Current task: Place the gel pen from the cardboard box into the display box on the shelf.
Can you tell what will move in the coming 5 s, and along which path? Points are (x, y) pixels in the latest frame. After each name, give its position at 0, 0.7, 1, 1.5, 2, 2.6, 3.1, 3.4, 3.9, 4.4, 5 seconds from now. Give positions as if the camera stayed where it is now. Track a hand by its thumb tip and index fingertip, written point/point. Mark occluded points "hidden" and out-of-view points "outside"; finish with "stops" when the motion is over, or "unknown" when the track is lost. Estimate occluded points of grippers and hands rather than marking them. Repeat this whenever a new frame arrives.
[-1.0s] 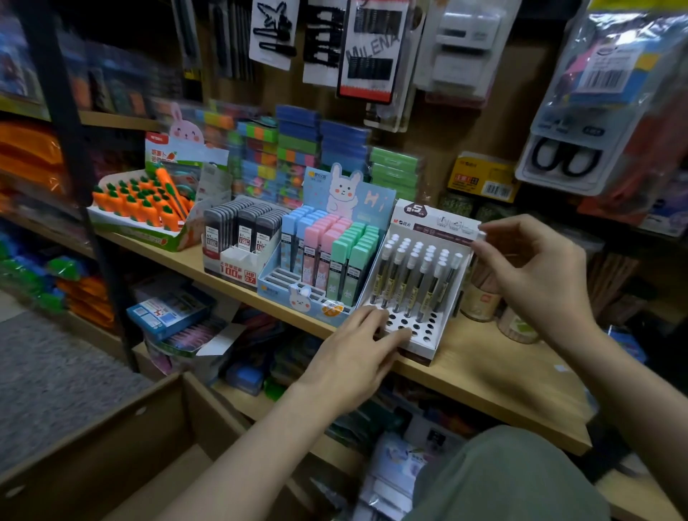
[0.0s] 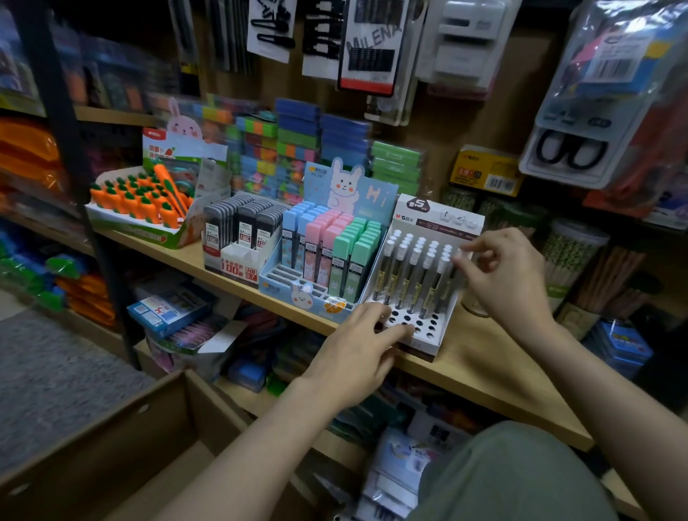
left hand: (391, 348)/(411, 320) (430, 249)/(441, 220) (428, 253)/(432, 223) (428, 262)/(434, 218) (238, 203)/(237, 175) (252, 211)/(255, 181) (299, 226)/(306, 199) (295, 227)/(301, 196) (319, 233)/(331, 209) (342, 245)/(360, 222) (347, 231)/(360, 210)
right hand: (456, 252)/(462, 250) (440, 268)/(440, 232) (436, 259)/(436, 234) (426, 258)/(428, 221) (242, 206)/(258, 175) (263, 189)/(264, 162) (302, 205)/(305, 205) (324, 205)/(321, 185) (337, 229)/(330, 204) (366, 253)/(358, 224) (352, 241)/(360, 206)

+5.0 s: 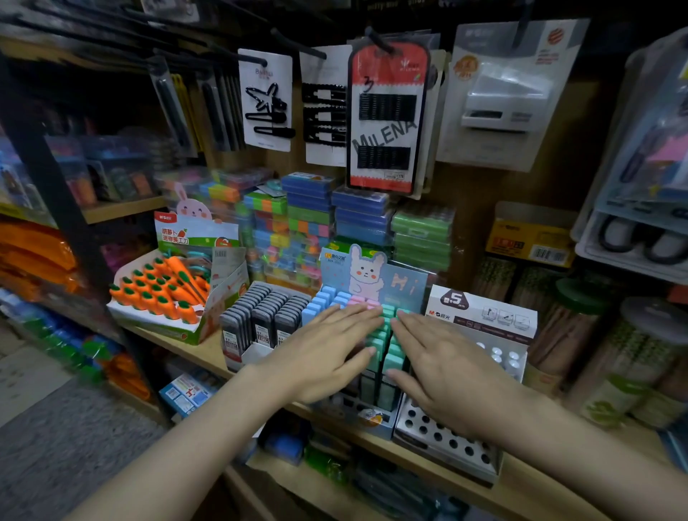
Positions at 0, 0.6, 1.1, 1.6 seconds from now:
left hand: (375, 344)/(386, 309) (391, 332)/(400, 301) (390, 341)/(394, 302) (420, 381)/(410, 322)
right hand: (382, 364)/(386, 308) (407, 343)/(403, 315) (430, 384)/(427, 330) (453, 399)/(455, 331)

